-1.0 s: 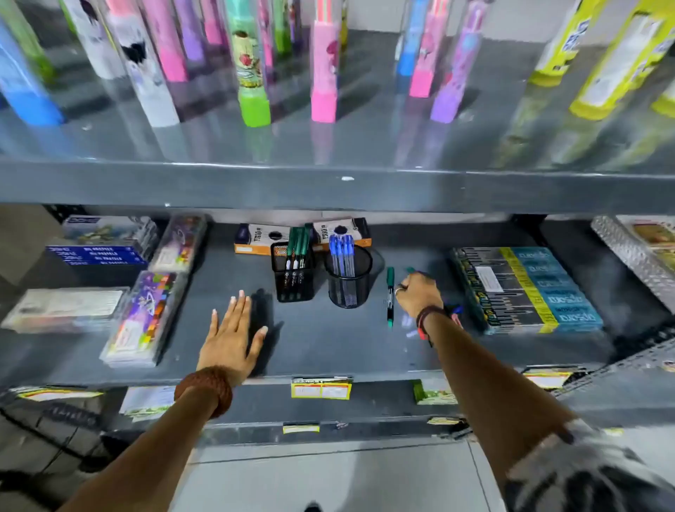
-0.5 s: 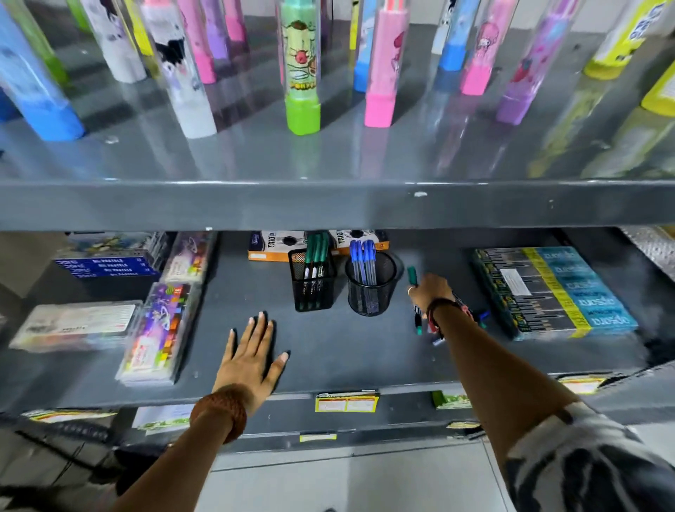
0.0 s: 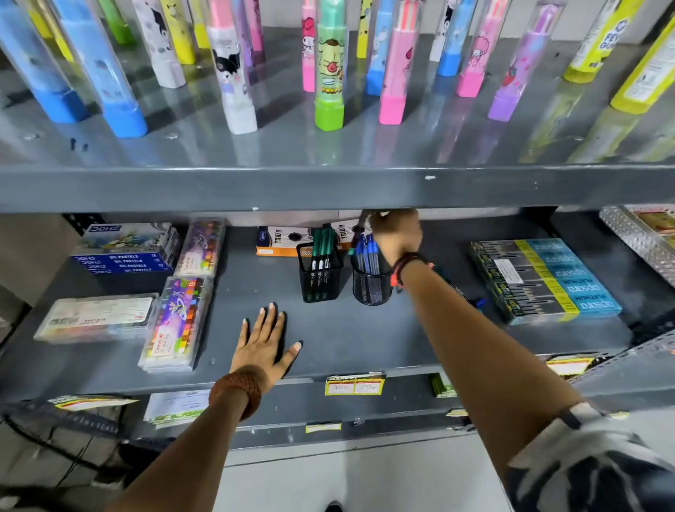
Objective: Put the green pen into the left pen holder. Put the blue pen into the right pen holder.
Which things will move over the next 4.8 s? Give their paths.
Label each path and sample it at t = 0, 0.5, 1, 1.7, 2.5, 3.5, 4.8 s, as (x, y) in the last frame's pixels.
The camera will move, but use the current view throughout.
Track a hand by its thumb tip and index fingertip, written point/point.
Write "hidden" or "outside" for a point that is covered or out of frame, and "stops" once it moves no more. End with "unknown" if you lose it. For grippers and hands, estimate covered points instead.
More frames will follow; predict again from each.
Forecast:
green pen: (358, 232) (316, 248) hidden hidden hidden hidden hidden
green pen: (447, 281) (447, 281) (448, 283) (449, 285) (341, 233) hidden hidden
blue pen: (476, 304) (476, 304) (476, 304) (476, 304) (476, 304) (476, 304) (393, 239)
right hand: (372, 209)/(378, 223) (309, 250)/(324, 254) (396, 236)/(400, 238) (454, 297)/(461, 297) (334, 236)/(343, 236) (452, 271)/(458, 274) (390, 227)/(394, 235)

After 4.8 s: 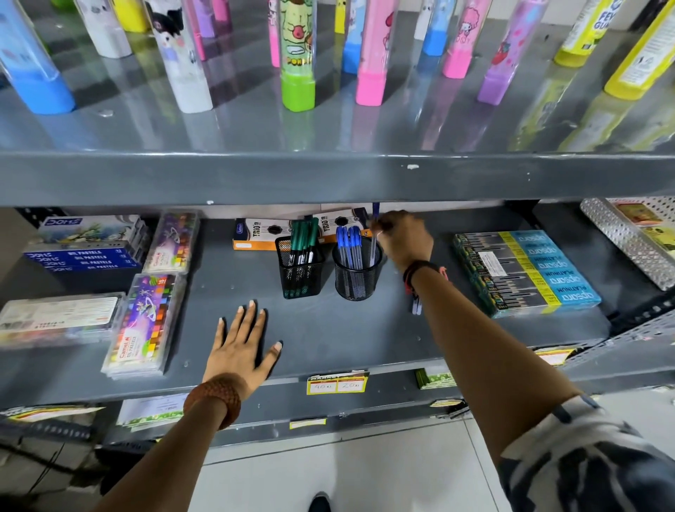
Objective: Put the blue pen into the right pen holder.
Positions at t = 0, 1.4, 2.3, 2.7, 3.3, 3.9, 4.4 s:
blue pen: (415, 304) (421, 286) (366, 238) hidden hidden hidden hidden
blue pen: (420, 306) (420, 306) (420, 306) (418, 298) (416, 288) (413, 233) (378, 234)
right hand: (371, 220)/(377, 227) (416, 282)/(434, 284) (361, 246)/(363, 249) (366, 238)/(373, 244) (410, 282)/(426, 287) (407, 222)/(404, 231) (372, 244)/(375, 250)

